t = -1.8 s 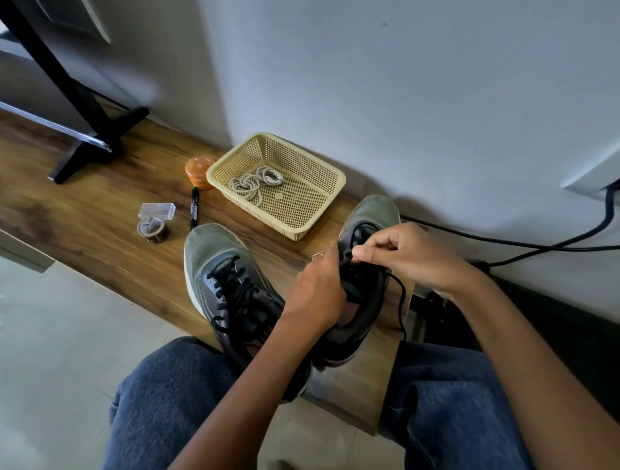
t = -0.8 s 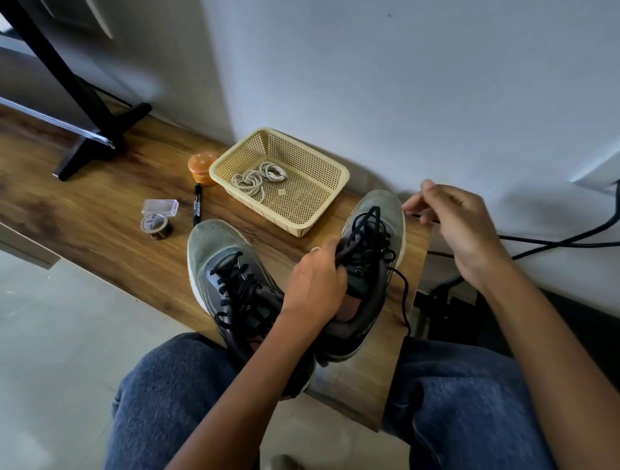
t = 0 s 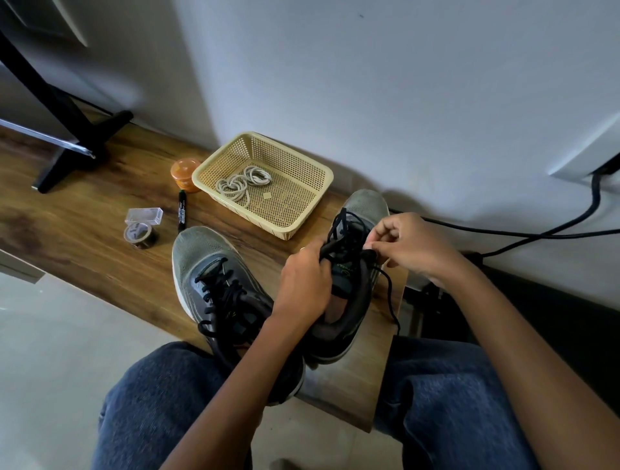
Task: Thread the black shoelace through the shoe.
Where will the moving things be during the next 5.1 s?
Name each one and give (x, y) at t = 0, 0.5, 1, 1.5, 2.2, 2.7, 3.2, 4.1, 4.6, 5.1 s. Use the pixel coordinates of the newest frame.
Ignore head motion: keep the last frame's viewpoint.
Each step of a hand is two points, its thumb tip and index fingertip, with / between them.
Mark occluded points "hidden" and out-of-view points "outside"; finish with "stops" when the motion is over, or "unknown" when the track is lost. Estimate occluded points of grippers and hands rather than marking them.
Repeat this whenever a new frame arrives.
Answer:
grey sneaker: (350, 275) (348, 280) (349, 279) (350, 276) (345, 274) (347, 275) (345, 275) (343, 273) (340, 273) (337, 278)
black shoelace: (353, 242) (340, 228) (341, 223) (347, 243) (347, 242) (350, 244) (351, 247) (350, 246) (347, 239) (328, 245)
left hand: (321, 256)/(334, 234) (325, 257)/(333, 238) (320, 259)/(332, 243) (323, 255)/(322, 265) (316, 254)/(320, 268) (317, 254)/(324, 265) (314, 254)/(321, 267) (302, 252)/(310, 263) (326, 253)/(321, 244) (326, 264)/(324, 251)
right hand: (365, 247)/(366, 250) (325, 225)/(340, 240) (327, 216)/(325, 220) (385, 193)/(381, 214) (376, 261)/(372, 258) (376, 241)/(381, 245) (371, 264)/(368, 261) (394, 278)/(393, 278) (392, 230)/(391, 208) (326, 264)/(334, 257)

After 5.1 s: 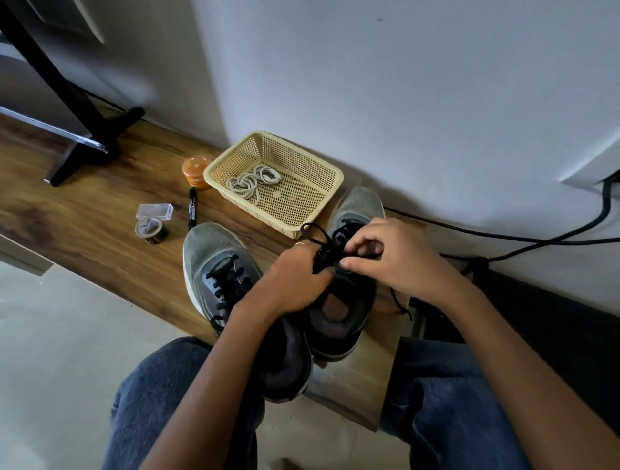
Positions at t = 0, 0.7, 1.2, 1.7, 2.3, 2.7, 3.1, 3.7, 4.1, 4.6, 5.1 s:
grey sneaker: (346, 278) (346, 274) (346, 274) (348, 274) (349, 273) (342, 269) stops
black shoelace: (339, 245) (355, 238) (355, 241) (357, 243) (374, 249) (379, 246) (355, 243) (355, 242) (348, 243) stops
left hand: (336, 263)/(334, 251) (335, 258)/(335, 237) (338, 255)/(332, 242) (325, 258)/(326, 253) (317, 254)/(319, 252) (313, 252)/(311, 254) (317, 248)/(317, 242) (322, 252)/(324, 237) (314, 236)/(329, 240) (298, 228)/(299, 235) (246, 217)/(247, 220)
right hand: (337, 264)/(345, 256) (378, 214)/(371, 220) (374, 238)/(380, 251) (377, 261)/(377, 268) (437, 247)/(432, 233) (456, 221)/(457, 221) (364, 256)/(365, 259) (379, 253)/(382, 262) (355, 256)/(366, 263) (362, 256)/(385, 263) (366, 258)/(376, 263)

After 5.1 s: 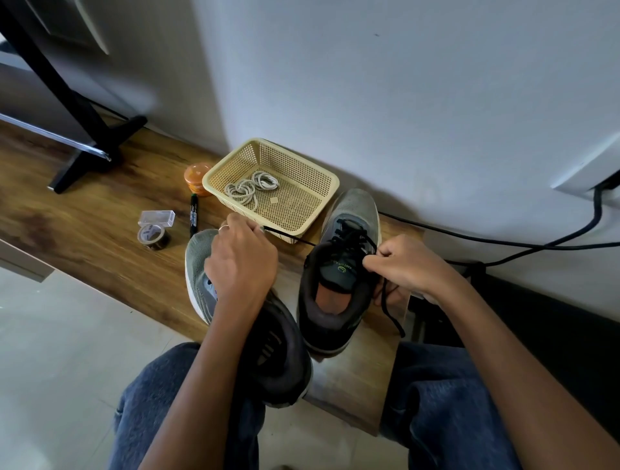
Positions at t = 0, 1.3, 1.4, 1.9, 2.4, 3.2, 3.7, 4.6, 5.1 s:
left hand: (248, 224)/(249, 226) (283, 226)/(280, 238) (277, 225)/(272, 239) (331, 236)/(325, 220) (322, 242)/(326, 248) (341, 257)/(335, 238) (334, 266)/(343, 245) (328, 250)/(334, 249) (316, 254)/(316, 260)
right hand: (366, 263)/(376, 268) (372, 267)/(375, 275) (373, 267)/(376, 276) (373, 273)/(376, 261) (385, 265)/(385, 268) (374, 241)/(377, 249) (363, 261)/(358, 251) (376, 272)/(378, 267) (392, 267)/(395, 272)

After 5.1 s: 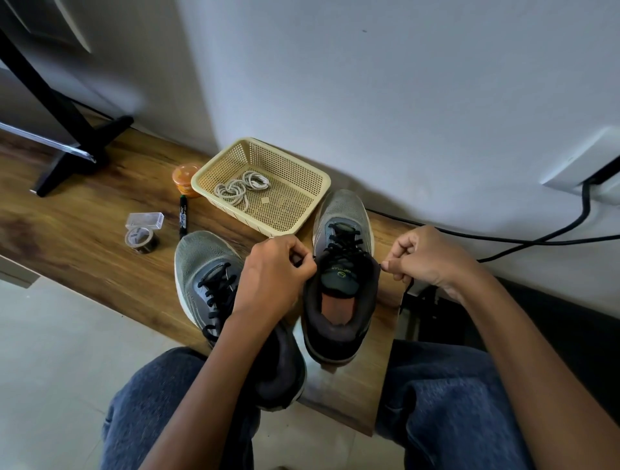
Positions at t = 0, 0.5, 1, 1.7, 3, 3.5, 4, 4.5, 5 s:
grey sneaker: (340, 276) (345, 278) (356, 273) (356, 275) (354, 288) stops
black shoelace: (343, 251) (347, 252) (352, 252) (351, 251) (358, 263) (411, 274) (444, 252) (442, 247) (424, 248)
left hand: (308, 255)/(308, 261) (346, 272)/(334, 259) (359, 294)/(359, 273) (344, 275)/(348, 263) (309, 200)/(322, 230) (402, 149)/(400, 147) (485, 137)/(479, 109) (483, 93)/(505, 77) (447, 70)/(452, 59)
right hand: (384, 266)/(388, 271) (355, 259)/(366, 263) (369, 257)/(370, 266) (359, 269)/(370, 263) (427, 178)/(413, 210) (494, 173)/(496, 175) (527, 109)/(563, 67) (516, 76)/(513, 90) (473, 101)/(524, 46)

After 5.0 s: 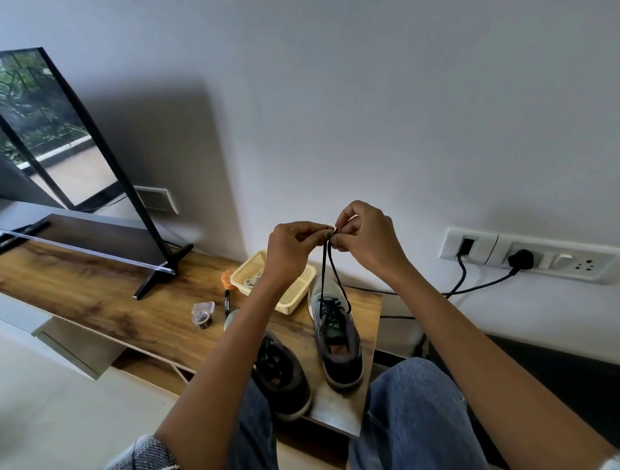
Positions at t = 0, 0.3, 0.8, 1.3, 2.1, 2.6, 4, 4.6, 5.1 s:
grey sneaker: (335, 332) (335, 332) (331, 322) stops
black shoelace: (332, 286) (331, 283) (327, 272) (321, 258) (323, 262) (327, 268) (328, 312) stops
left hand: (327, 233)/(330, 229) (327, 232)/(333, 227) (323, 224)/(324, 224) (314, 202)/(315, 203) (323, 214)/(322, 214) (329, 216)/(329, 217) (328, 332)/(327, 329) (319, 332)/(312, 321) (327, 327)/(314, 317)
right hand: (335, 240)/(340, 228) (336, 233)/(351, 219) (318, 329)/(326, 333) (320, 324)/(326, 336) (339, 333)/(328, 305) (337, 283)/(334, 269) (333, 329)/(331, 327) (343, 310)/(341, 314) (336, 324)/(337, 311)

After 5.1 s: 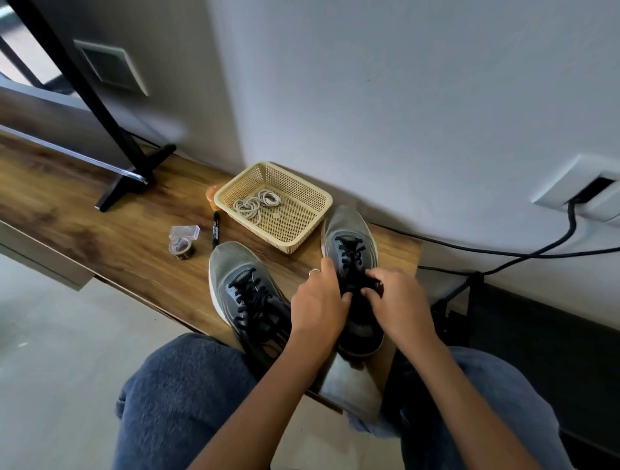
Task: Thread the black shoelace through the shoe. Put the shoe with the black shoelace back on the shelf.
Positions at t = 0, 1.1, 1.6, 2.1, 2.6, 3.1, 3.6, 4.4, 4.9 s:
grey sneaker: (354, 278) (352, 294) (352, 305) (361, 342) (513, 297) outside outside outside outside
grey sneaker: (256, 307) (256, 307) (258, 314) (295, 355) (393, 307) outside outside (619, 378) (607, 375)
black shoelace: (353, 264) (351, 281) (351, 287) (361, 320) (515, 260) outside outside outside outside
left hand: (351, 284)/(332, 268) (347, 306)/(342, 292) (307, 376)/(300, 355) outside/(331, 460) outside/(466, 453) outside outside outside (615, 465)/outside
right hand: (364, 282)/(365, 263) (375, 319)/(370, 301) (347, 407)/(352, 366) (384, 395)/(366, 384) (522, 422)/(516, 395) outside outside outside outside

